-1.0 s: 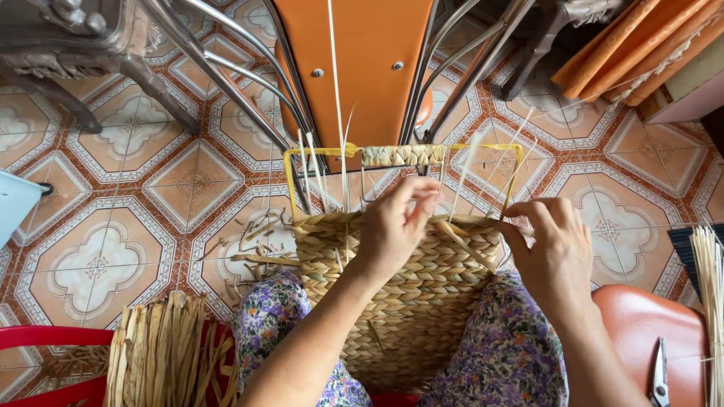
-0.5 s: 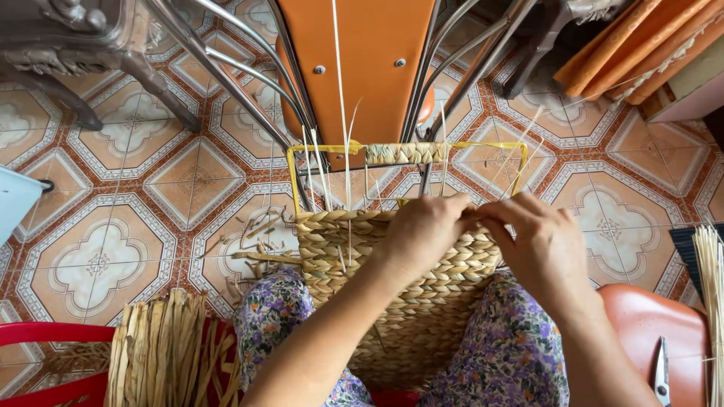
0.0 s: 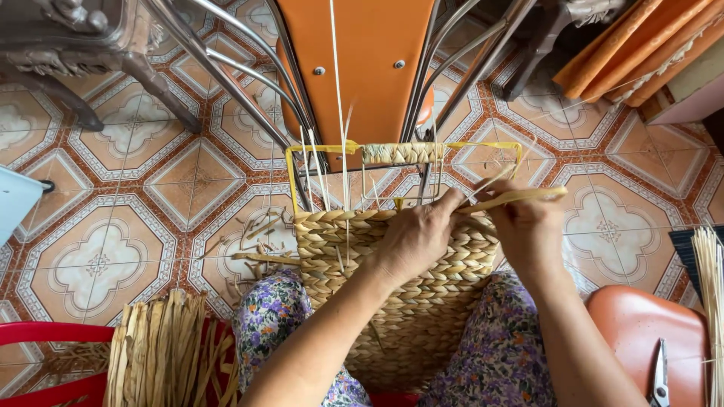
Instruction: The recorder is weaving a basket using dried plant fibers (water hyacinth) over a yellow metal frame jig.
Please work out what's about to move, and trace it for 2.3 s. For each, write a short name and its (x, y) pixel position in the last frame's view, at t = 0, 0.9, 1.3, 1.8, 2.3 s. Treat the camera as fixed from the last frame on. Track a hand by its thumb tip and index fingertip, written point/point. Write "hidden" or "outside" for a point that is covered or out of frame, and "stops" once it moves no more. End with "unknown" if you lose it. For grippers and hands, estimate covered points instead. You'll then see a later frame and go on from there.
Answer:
woven basket on yellow metal frame: (398, 269) (404, 272) (405, 274) (438, 238) (435, 240)
dried water hyacinth weaving strand: (509, 198) (492, 245) (485, 248) stops
left hand: (455, 214)/(454, 208) (474, 196)/(473, 202) (357, 245)/(365, 231) (144, 324)/(142, 320) (173, 338)/(166, 339)
right hand: (487, 201)/(488, 188) (513, 222)/(518, 218) (512, 227)/(516, 217) (541, 217)/(538, 213) (543, 218)/(541, 209)

